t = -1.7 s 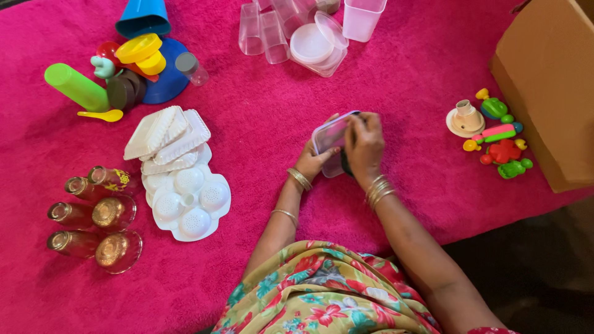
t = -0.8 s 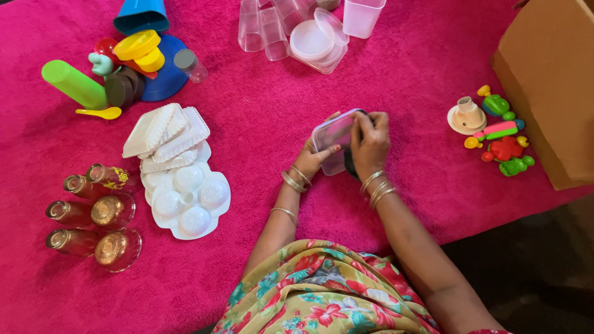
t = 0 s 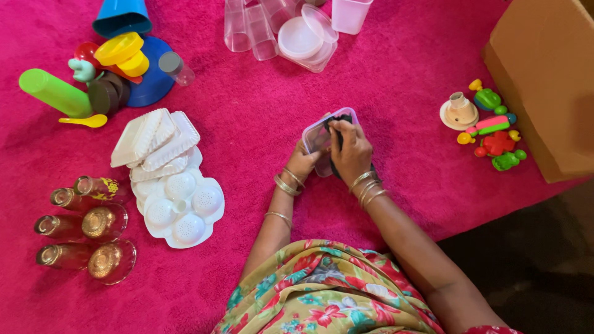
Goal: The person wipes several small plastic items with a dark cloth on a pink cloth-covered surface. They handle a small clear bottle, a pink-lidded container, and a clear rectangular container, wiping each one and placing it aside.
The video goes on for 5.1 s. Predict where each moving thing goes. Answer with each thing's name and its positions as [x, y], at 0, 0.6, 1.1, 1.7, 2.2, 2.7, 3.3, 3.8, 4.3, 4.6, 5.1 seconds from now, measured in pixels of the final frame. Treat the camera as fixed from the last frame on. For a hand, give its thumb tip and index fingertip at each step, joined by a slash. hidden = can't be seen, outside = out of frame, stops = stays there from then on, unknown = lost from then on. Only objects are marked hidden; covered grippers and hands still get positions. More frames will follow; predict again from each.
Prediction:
dark wiping cloth: [338, 139] [342, 148] [339, 141] [356, 152] [356, 150] [354, 156] [345, 164] [316, 141] [341, 160] [337, 145] [339, 156]
left hand: [325, 152]/[325, 122] [322, 154]/[324, 128] [321, 156]/[322, 130] [323, 155]/[323, 131] [323, 154]/[327, 142] [330, 150]/[329, 135] [314, 137]/[319, 125] [285, 129]/[318, 130] [313, 137]/[320, 129] [320, 150]/[321, 133] [327, 150]/[328, 135]
right hand: [334, 129]/[338, 124] [344, 122]/[347, 115] [336, 127]/[339, 123] [313, 145]/[311, 138] [317, 151]/[309, 141] [335, 163]/[356, 149] [340, 152]/[345, 145] [311, 159]/[300, 147] [339, 139]/[333, 125] [336, 134]/[323, 118] [341, 128]/[341, 110]

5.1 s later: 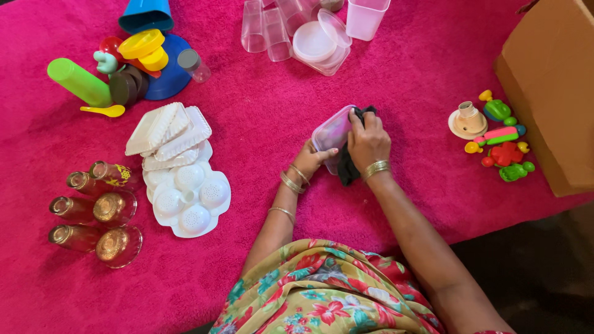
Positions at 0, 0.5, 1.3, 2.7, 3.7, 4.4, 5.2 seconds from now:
pink-lidded square container: [334, 137] [341, 138] [206, 51] [214, 42] stops
dark wiping cloth: [348, 156] [345, 176] [348, 155] [348, 153] [347, 155] [347, 157] [352, 139]
tall clear rectangular container: [253, 27] [253, 27] [253, 27] [253, 27] [265, 39] [280, 74] [333, 129]
left hand: [336, 150]/[338, 136] [335, 150]/[337, 131] [219, 77]/[209, 50] [276, 44]/[262, 52] [281, 49]/[280, 59] [279, 85]/[277, 88] [337, 147]/[338, 135]
right hand: [351, 129]/[352, 111] [350, 157]/[362, 156] [355, 118]/[354, 113] [353, 117]/[352, 114] [353, 118]/[352, 115] [354, 119]/[354, 116] [355, 121]/[356, 110]

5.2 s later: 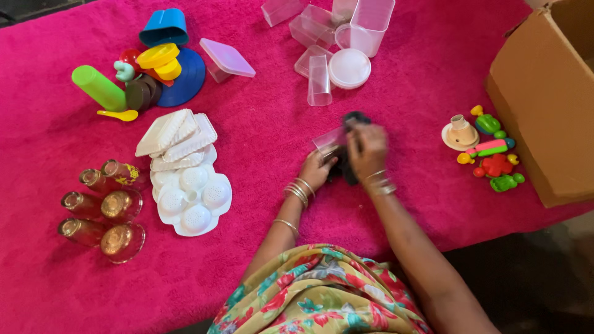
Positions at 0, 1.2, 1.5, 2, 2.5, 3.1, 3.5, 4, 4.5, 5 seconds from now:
dark wiping cloth: [348, 151] [342, 151] [343, 151] [344, 151] [340, 153] [349, 160] [340, 158] [341, 163] [331, 171] [345, 165]
tall clear rectangular container: [332, 142] [330, 141] [330, 142] [331, 142] [344, 137] [343, 145] [339, 144] [337, 137] [312, 154] [317, 144]
left hand: [335, 160]/[337, 149] [332, 152]/[334, 147] [323, 140]/[335, 136] [327, 146]/[331, 139] [325, 161]/[336, 139] [336, 168]/[342, 155] [329, 168]/[344, 153] [327, 150]/[334, 150] [299, 123]/[297, 140] [306, 133]/[321, 129]
right hand: [351, 134]/[353, 124] [346, 144]/[345, 128] [349, 145]/[346, 132] [349, 144]/[347, 129] [331, 156]/[328, 140] [356, 141]/[358, 127] [342, 143]/[344, 129] [353, 135]/[355, 126] [330, 148]/[320, 139] [310, 164]/[315, 137]

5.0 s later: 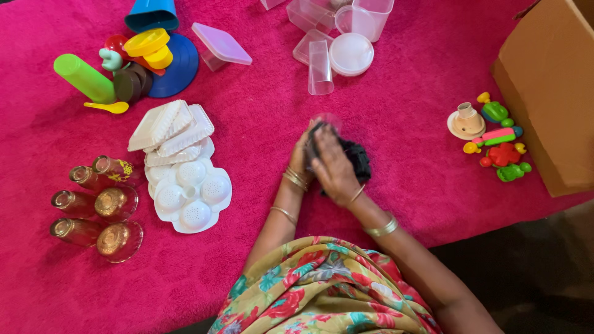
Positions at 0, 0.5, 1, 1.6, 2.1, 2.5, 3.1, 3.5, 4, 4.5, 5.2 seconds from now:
dark wiping cloth: [354, 160] [352, 152] [350, 161] [344, 156] [350, 177] [350, 171] [362, 156] [369, 152] [351, 152] [351, 159] [328, 152]
tall clear rectangular container: [322, 137] [321, 145] [317, 136] [331, 135] [329, 167] [323, 147] [338, 143] [338, 137] [329, 139] [316, 118] [304, 137]
left hand: [309, 125]/[324, 120] [306, 127]/[328, 122] [305, 121]/[321, 119] [312, 129]/[323, 115] [325, 155]/[337, 131] [326, 131]/[322, 117] [323, 131]/[322, 122] [332, 131]/[314, 125] [358, 148]/[316, 123] [333, 126]/[303, 103] [293, 119]/[298, 127]
right hand: [316, 159]/[321, 130] [323, 133]/[346, 106] [318, 147]/[336, 119] [324, 147]/[338, 118] [335, 179]/[319, 163] [316, 166]/[327, 142] [384, 134]/[361, 141] [408, 123]/[379, 133] [361, 131]/[342, 137] [373, 128]/[357, 136] [321, 172]/[323, 146]

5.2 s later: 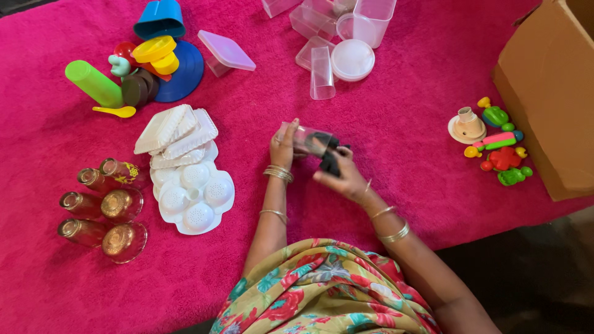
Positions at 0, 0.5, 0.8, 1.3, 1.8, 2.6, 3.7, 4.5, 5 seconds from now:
dark wiping cloth: [327, 154] [323, 154] [346, 155] [324, 154] [342, 166] [342, 169] [332, 164] [344, 157] [329, 158]
tall clear rectangular container: [304, 139] [322, 145] [329, 144] [327, 147] [328, 139] [329, 141] [326, 149] [334, 143] [324, 148]
left hand: [294, 122]/[298, 130] [314, 127]/[314, 127] [318, 131]/[314, 128] [305, 127]/[313, 134] [317, 136]/[316, 119] [316, 138]/[315, 115] [313, 125]/[311, 126] [313, 125]/[319, 132] [301, 126]/[309, 138]
right hand: [320, 174]/[322, 148] [319, 168]/[316, 154] [326, 159]/[343, 149] [321, 174]/[316, 154] [360, 143]/[338, 141] [360, 141]/[333, 144] [321, 178]/[321, 147] [334, 150]/[346, 141] [341, 146]/[344, 143]

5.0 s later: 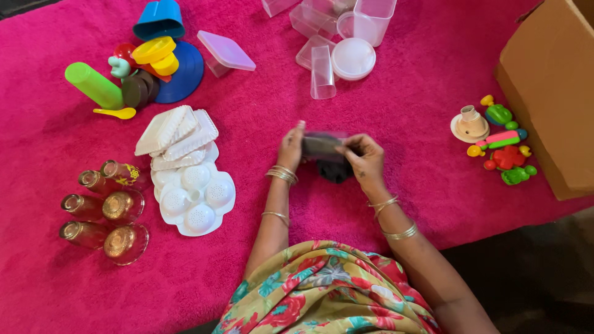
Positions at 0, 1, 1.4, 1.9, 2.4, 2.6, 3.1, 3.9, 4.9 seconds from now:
dark wiping cloth: [329, 157] [312, 148] [317, 149] [327, 147] [319, 153] [322, 151] [316, 150] [324, 155] [315, 150]
left hand: [300, 124]/[308, 136] [291, 121]/[298, 137] [304, 129]/[311, 135] [301, 125]/[313, 130] [304, 136]/[314, 135] [302, 136]/[311, 133] [289, 129]/[297, 126] [303, 130]/[309, 117] [292, 122]/[308, 124]
right hand: [340, 145]/[343, 142] [329, 161]/[324, 143] [319, 171]/[318, 151] [323, 155]/[336, 151] [316, 171]/[316, 149] [318, 166]/[326, 154] [314, 167]/[322, 156] [324, 160]/[319, 148] [311, 167]/[312, 144]

